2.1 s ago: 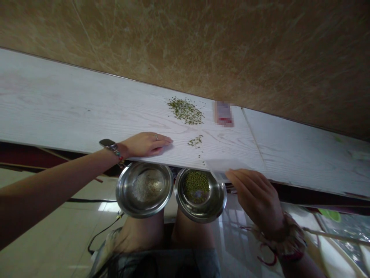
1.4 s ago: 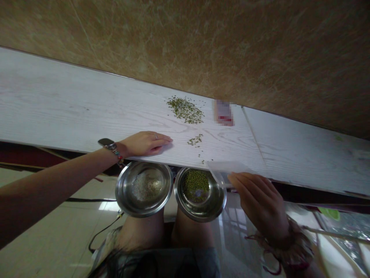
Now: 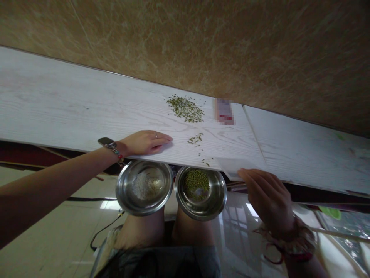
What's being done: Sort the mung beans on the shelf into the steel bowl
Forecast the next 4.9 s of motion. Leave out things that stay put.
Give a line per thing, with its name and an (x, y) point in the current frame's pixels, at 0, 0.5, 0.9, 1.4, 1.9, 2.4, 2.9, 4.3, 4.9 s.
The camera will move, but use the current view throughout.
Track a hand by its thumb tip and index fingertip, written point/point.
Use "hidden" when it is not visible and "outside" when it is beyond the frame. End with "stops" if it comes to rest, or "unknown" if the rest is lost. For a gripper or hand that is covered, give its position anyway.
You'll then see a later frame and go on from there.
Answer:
translucent plastic card: (232, 168) (231, 168) (233, 169) (232, 171) (226, 173) (222, 173) (219, 170) (205, 171) (224, 154)
right hand: (252, 183)/(234, 172) (249, 181)/(231, 171) (252, 185)/(233, 175) (250, 186)/(233, 176) (243, 187)/(229, 180) (238, 185)/(227, 180) (233, 183)/(222, 176) (217, 185)/(207, 181) (241, 159)/(228, 154)

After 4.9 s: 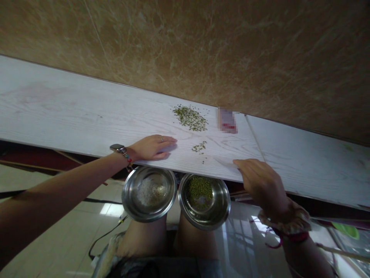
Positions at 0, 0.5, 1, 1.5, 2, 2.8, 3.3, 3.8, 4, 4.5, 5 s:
translucent plastic card: (228, 164) (228, 171) (220, 165) (219, 150) (209, 161) (220, 140) (203, 135) (194, 137) (198, 134) (196, 136) (197, 142)
left hand: (168, 154)/(175, 147) (168, 154)/(175, 149) (168, 154)/(176, 144) (168, 150)/(174, 138) (168, 148)/(172, 137) (167, 145)/(170, 136) stops
right hand: (244, 170)/(231, 164) (251, 183)/(235, 177) (238, 171)/(222, 169) (234, 152)/(224, 152) (222, 170)/(212, 168) (227, 135)/(219, 133) (216, 137)/(207, 136) (205, 137)/(195, 137) (206, 131)/(196, 130) (206, 136)/(199, 134) (207, 141)/(198, 141)

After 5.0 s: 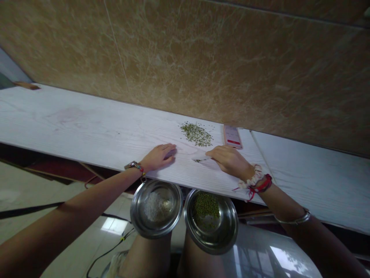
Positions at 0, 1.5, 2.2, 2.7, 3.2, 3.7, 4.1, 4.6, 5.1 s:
translucent plastic card: (202, 158) (210, 167) (216, 170) (217, 168) (216, 176) (218, 181) (217, 183) (209, 174) (209, 174)
left hand: (173, 158)/(175, 150) (173, 157)/(177, 150) (173, 157)/(176, 149) (173, 157)/(176, 150) (175, 162)/(180, 157) stops
right hand: (212, 157)/(204, 157) (220, 167)/(213, 167) (226, 168)/(219, 168) (231, 170)/(221, 170) (229, 177)/(221, 176) (232, 178)/(223, 178) (231, 182)/(223, 182) (217, 172)/(208, 171) (216, 172)/(209, 169)

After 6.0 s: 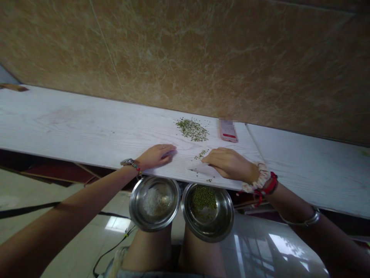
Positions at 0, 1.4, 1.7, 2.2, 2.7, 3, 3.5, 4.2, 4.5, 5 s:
translucent plastic card: (202, 169) (212, 190) (212, 171) (199, 158) (201, 162) (205, 156) (209, 162) (211, 165) (210, 162) (210, 167)
right hand: (207, 166)/(201, 165) (226, 192)/(216, 190) (220, 171)/(212, 167) (204, 154)/(197, 152) (207, 158)/(199, 157) (210, 154)/(204, 154) (215, 157)/(207, 158) (216, 159)/(208, 159) (216, 158)/(208, 157) (218, 164)/(210, 163)

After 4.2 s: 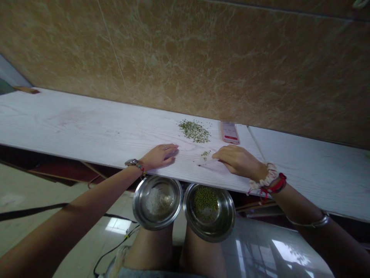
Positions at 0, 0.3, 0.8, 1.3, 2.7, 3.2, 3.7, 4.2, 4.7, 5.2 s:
translucent plastic card: (212, 165) (212, 163) (211, 168) (213, 166) (217, 155) (214, 158) (216, 164) (221, 166) (222, 168) (222, 169)
left hand: (173, 158)/(177, 152) (173, 158)/(177, 152) (173, 158)/(178, 151) (173, 158)/(178, 151) (169, 145)/(171, 138) (170, 146)/(172, 141) (170, 148)/(173, 142) (171, 149)/(174, 142) (177, 154)/(176, 145) unknown
right hand: (217, 160)/(209, 159) (217, 159)/(209, 158) (219, 164)/(212, 163) (220, 164)/(213, 163) (222, 151)/(215, 151) (220, 156)/(213, 155) (227, 163)/(218, 162) (233, 167)/(223, 165) (235, 168)/(226, 168) (235, 170)/(226, 169)

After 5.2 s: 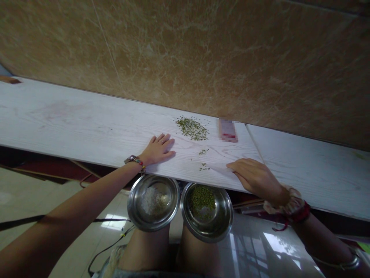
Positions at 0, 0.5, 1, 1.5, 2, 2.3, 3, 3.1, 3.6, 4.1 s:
translucent plastic card: (221, 169) (220, 169) (219, 177) (222, 174) (218, 184) (215, 190) (222, 163) (223, 164) stops
right hand: (236, 170)/(226, 169) (234, 171)/(225, 171) (235, 178)/(226, 179) (237, 176)/(230, 174) (237, 187)/(225, 188) (235, 196)/(225, 196) (234, 173)/(222, 168) (232, 173)/(223, 168) (215, 189)/(210, 186) (204, 192)/(198, 190)

